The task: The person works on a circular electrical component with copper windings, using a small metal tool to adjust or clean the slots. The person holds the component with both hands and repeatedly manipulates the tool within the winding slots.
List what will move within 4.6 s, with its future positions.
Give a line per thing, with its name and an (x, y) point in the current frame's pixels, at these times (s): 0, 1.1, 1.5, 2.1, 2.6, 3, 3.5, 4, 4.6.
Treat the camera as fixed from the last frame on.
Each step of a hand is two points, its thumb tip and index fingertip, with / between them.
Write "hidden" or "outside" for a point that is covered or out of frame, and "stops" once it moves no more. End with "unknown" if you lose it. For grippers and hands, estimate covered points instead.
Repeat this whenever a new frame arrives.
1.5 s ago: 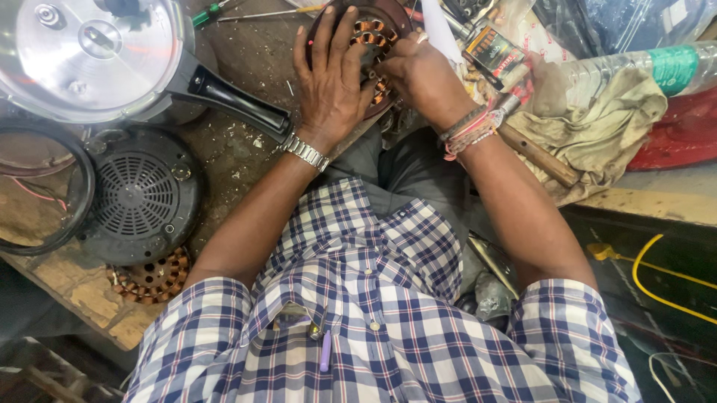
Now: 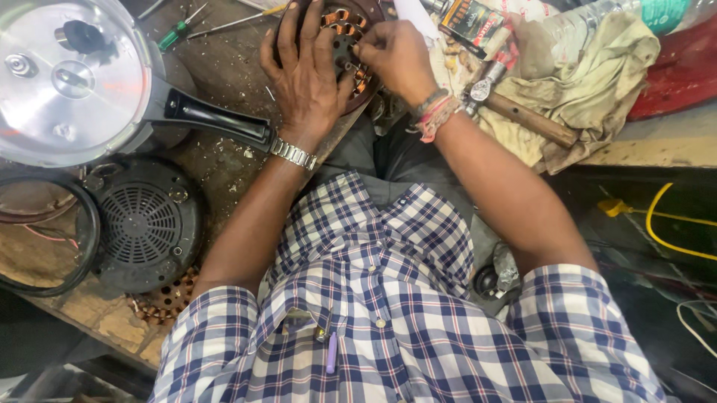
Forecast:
left hand: (347, 75)/(327, 32) (345, 71)/(323, 29) (345, 70)/(326, 28) (342, 66)/(345, 59) (341, 77)/(346, 59) (342, 75)/(347, 63) (341, 77)/(347, 62) (341, 74)/(346, 59) (343, 71)/(345, 68)
right hand: (359, 50)/(366, 48) (357, 53)/(359, 55) (357, 61)/(359, 56) (360, 64)/(364, 57) (354, 79)/(361, 71) (353, 70)/(359, 67) (353, 75)/(359, 73) (358, 73)/(358, 72) (355, 74)/(353, 79)

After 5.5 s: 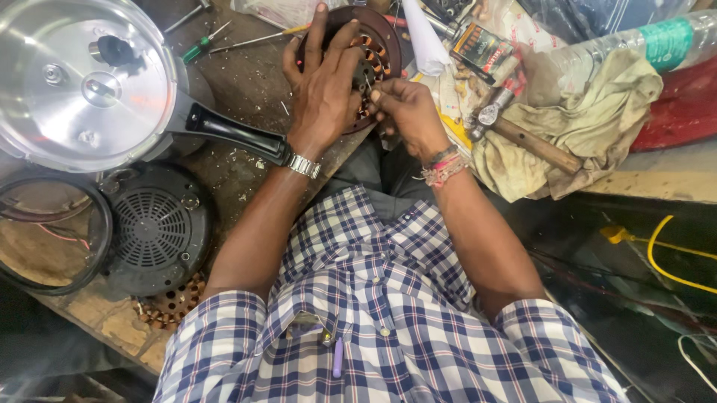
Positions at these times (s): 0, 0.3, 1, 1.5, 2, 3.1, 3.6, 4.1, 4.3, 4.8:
round maroon fan motor with copper windings: (350, 74) (348, 72) (335, 82) (351, 81) (407, 101) (403, 104) (400, 101) (349, 93) (320, 76) (306, 71)
left hand: (355, 93)/(357, 54) (353, 89)/(355, 52) (307, 96)/(270, 66) (276, 82)/(289, 77) (337, 93)/(348, 95) (354, 95)/(349, 81) (362, 91)/(346, 73) (287, 87)/(289, 81) (260, 77)/(260, 71) (303, 98)/(276, 70)
right hand: (374, 91)/(369, 94) (369, 82)/(368, 103) (395, 103)/(394, 94) (406, 106)/(400, 88) (402, 117)/(410, 95) (448, 118)/(450, 93) (437, 120)/(446, 93) (398, 122)/(413, 89) (394, 132)/(401, 107) (440, 152)/(443, 137)

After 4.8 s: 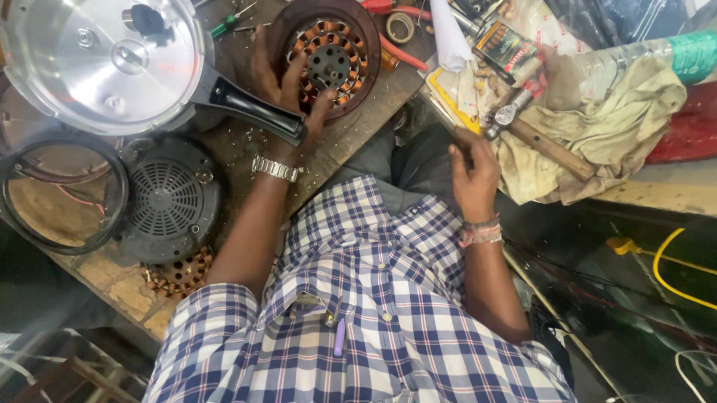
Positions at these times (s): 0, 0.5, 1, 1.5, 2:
round maroon fan motor with copper windings: (326, 62) (271, 44) stops
left hand: (323, 84)/(299, 54) (302, 119)/(288, 98) (359, 157)/(353, 114) (369, 125)/(375, 84) (355, 132)/(367, 113)
right hand: (453, 149)/(458, 134) (485, 181)/(488, 171) (477, 155)/(485, 128) (487, 128)/(505, 100) (459, 141)/(475, 111)

